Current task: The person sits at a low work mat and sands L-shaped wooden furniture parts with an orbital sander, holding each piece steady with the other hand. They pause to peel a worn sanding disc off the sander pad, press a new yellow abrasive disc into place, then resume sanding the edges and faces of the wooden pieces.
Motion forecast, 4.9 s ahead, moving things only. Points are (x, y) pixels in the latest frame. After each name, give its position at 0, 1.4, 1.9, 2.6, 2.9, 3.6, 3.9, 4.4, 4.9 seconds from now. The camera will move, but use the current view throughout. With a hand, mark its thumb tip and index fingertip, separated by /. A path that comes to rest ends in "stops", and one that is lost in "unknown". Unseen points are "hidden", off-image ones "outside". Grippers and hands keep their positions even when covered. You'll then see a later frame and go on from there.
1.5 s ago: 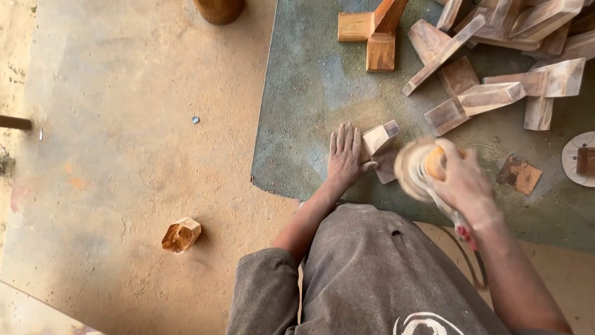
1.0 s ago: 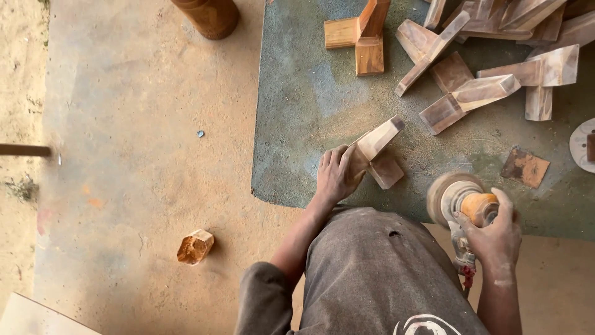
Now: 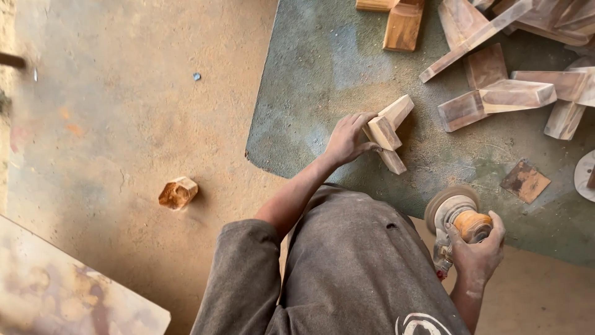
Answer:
orbital sander with orange grip: (461, 221) (481, 222) (486, 216) (482, 217) (482, 216) (466, 239) (517, 255) outside (551, 255)
pale sanded wooden furniture leg: (388, 132) (386, 125) (372, 143) (375, 151) (348, 148) (586, 63) stops
left hand: (380, 148)/(375, 114) (365, 148)/(362, 116) (402, 156)/(402, 133) (342, 172)/(343, 142) (380, 184)/(393, 160) (404, 164)/(416, 136) (364, 166)/(363, 148) (425, 258)/(422, 246) (396, 215)/(381, 198)
right hand: (447, 226)/(493, 213) (468, 227)/(516, 213) (471, 223)/(520, 209) (469, 228)/(516, 215) (466, 226)/(519, 212) (451, 243)/(498, 243) (507, 256)/(565, 273) outside (550, 252)/outside

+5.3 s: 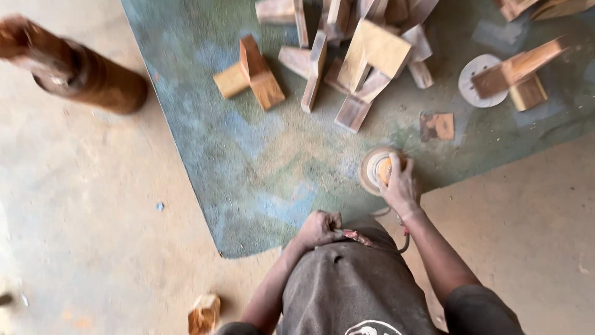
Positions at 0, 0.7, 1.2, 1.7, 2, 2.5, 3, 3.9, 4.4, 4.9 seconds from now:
orbital sander with orange grip: (383, 172) (374, 162) (373, 194) (335, 183) (346, 168) (476, 217) (411, 169) (363, 173) (370, 170) (374, 176)
worn pale sanding disc: hidden hidden hidden hidden hidden (499, 206) (422, 156) (367, 159) (374, 158) (379, 163)
left hand: (344, 234)/(334, 228) (331, 234)/(325, 231) (351, 253)/(344, 243) (336, 254)/(326, 247) (316, 267)/(301, 266) (278, 220)/(269, 226) (295, 204)/(300, 197) (365, 217)/(356, 181) (365, 216)/(357, 184) (366, 220)/(360, 190)
right hand: (374, 177)/(395, 147) (369, 175)/(381, 144) (369, 204)/(385, 179) (324, 198)/(331, 170) (342, 177)/(361, 150) (482, 200)/(478, 165) (446, 160)/(426, 131) (391, 150)/(391, 134) (403, 153)/(398, 141) (409, 164)/(405, 149)

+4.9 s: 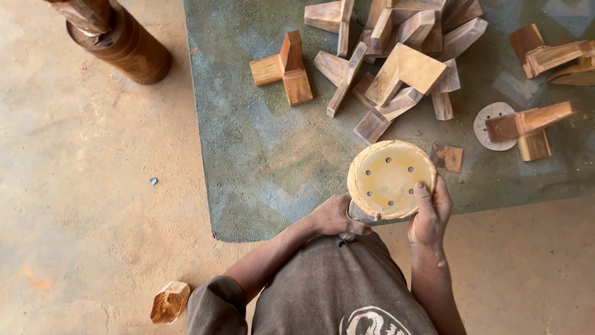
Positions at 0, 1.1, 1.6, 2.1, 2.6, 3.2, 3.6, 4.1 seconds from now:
orbital sander with orange grip: (384, 191) (366, 183) (377, 187) (321, 176) (320, 171) (319, 165) (326, 164) (309, 171)
worn pale sanding disc: (391, 180) (380, 165) (540, 169) (480, 204) (536, 165) stops
new yellow sanding disc: (495, 126) (495, 126) (495, 126) (495, 126) (495, 126) (490, 124) (427, 177) (439, 187)
reddish-brown wooden furniture leg: (531, 126) (531, 126) (531, 126) (531, 126) (531, 126) (524, 124) (517, 125) (517, 125)
left hand: (367, 231)/(364, 202) (357, 222)/(354, 201) (351, 229)/(351, 207) (325, 221)/(320, 216) (336, 213)/(334, 219) (333, 204)/(330, 209) (340, 207)/(338, 209) (325, 216)/(324, 216)
right hand: (421, 185)/(419, 171) (390, 186)/(394, 185) outside/(581, 184) (500, 195)/(499, 191) (467, 157)/(477, 151) (498, 135)/(497, 137) (457, 160)/(461, 151) (461, 192)/(458, 179)

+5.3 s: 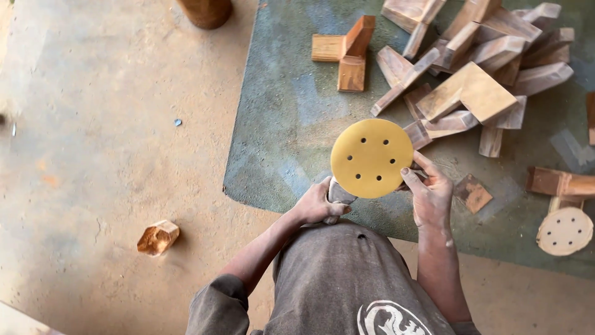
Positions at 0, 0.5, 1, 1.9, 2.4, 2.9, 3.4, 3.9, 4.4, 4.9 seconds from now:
orbital sander with orange grip: (358, 177) (359, 175) (360, 176) (363, 178) (350, 169) (347, 173) (338, 155) (332, 164) (368, 153) (374, 165)
new yellow sanding disc: (372, 158) (372, 157) (371, 158) (375, 161) (358, 148) (343, 153) (327, 140) (346, 137) (403, 109) (390, 142)
left hand: (347, 210)/(343, 183) (350, 210)/(343, 184) (350, 211)/(342, 185) (351, 212)/(343, 188) (342, 200)/(342, 183) (320, 200)/(337, 199) (309, 187)/(337, 192) (330, 186)/(337, 194) (356, 192)/(352, 195) (364, 200)/(363, 197)
right hand: (403, 171)/(409, 151) (401, 171)/(406, 155) (400, 170)/(406, 156) (410, 163)/(418, 155) (378, 224)/(367, 217) (360, 175)/(388, 142) (327, 167)/(355, 128) (336, 175)/(343, 147) (430, 120)/(424, 116) (396, 170)/(397, 157)

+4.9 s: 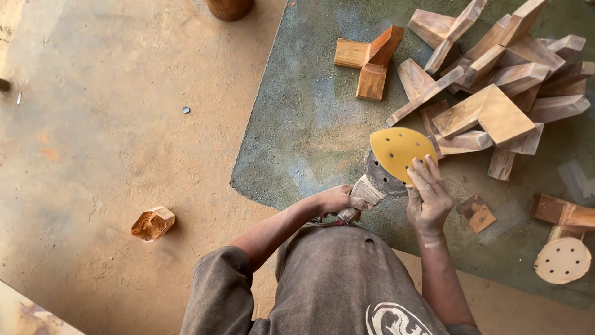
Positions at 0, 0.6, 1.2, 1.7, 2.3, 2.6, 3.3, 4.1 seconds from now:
orbital sander with orange grip: (382, 175) (388, 177) (389, 180) (390, 180) (390, 179) (389, 178) (369, 178) (361, 177)
new yellow sanding disc: (403, 154) (400, 162) (402, 165) (403, 165) (402, 164) (399, 161) (376, 158) (375, 165)
left hand: (369, 208)/(367, 205) (370, 208)/(368, 204) (373, 210)/(371, 203) (373, 210)/(374, 201) (374, 209)/(372, 203) (374, 206)/(368, 197) (345, 200)/(354, 208) (357, 209)/(350, 185)
right hand: (407, 182)/(408, 170) (402, 192)/(404, 181) (401, 197)/(403, 186) (402, 198)/(404, 186) (393, 201)/(401, 186) (381, 214)/(400, 180) (436, 194)/(436, 189) (356, 196)/(380, 143)

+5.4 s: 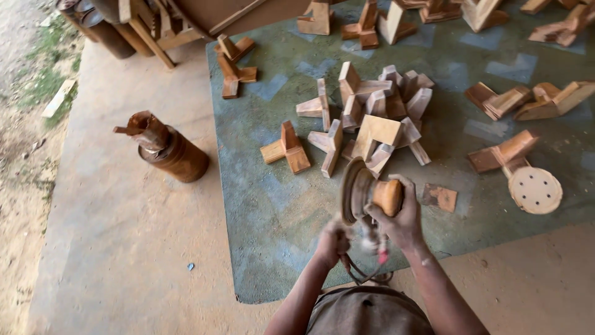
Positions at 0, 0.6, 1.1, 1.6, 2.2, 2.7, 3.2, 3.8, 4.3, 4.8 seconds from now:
orbital sander with orange grip: (372, 195) (430, 204) (546, 251) (565, 330) (523, 297) (458, 242) (363, 239) (354, 234) (354, 226) (365, 232)
orange-brown wooden furniture leg: (287, 148) (287, 148) (287, 148) (288, 153) (291, 180) (320, 242) (316, 236) (326, 248) (330, 248) (330, 244)
left hand: (336, 212)/(349, 219) (356, 233)/(360, 250) (365, 254)/(359, 257) (297, 148)/(273, 138) (299, 165)/(283, 160) (317, 236)/(304, 217) (308, 233)/(295, 228) (327, 235)/(317, 234) (328, 233)/(318, 231) (330, 238)/(318, 233)
right hand: (367, 207)/(389, 179) (414, 216)/(456, 190) (533, 259)/(585, 255) (559, 333)/outside (520, 296)/(581, 308) (448, 246)/(484, 225) (365, 256)/(360, 224) (356, 249)/(350, 225) (352, 238)/(351, 213) (364, 249)/(367, 220)

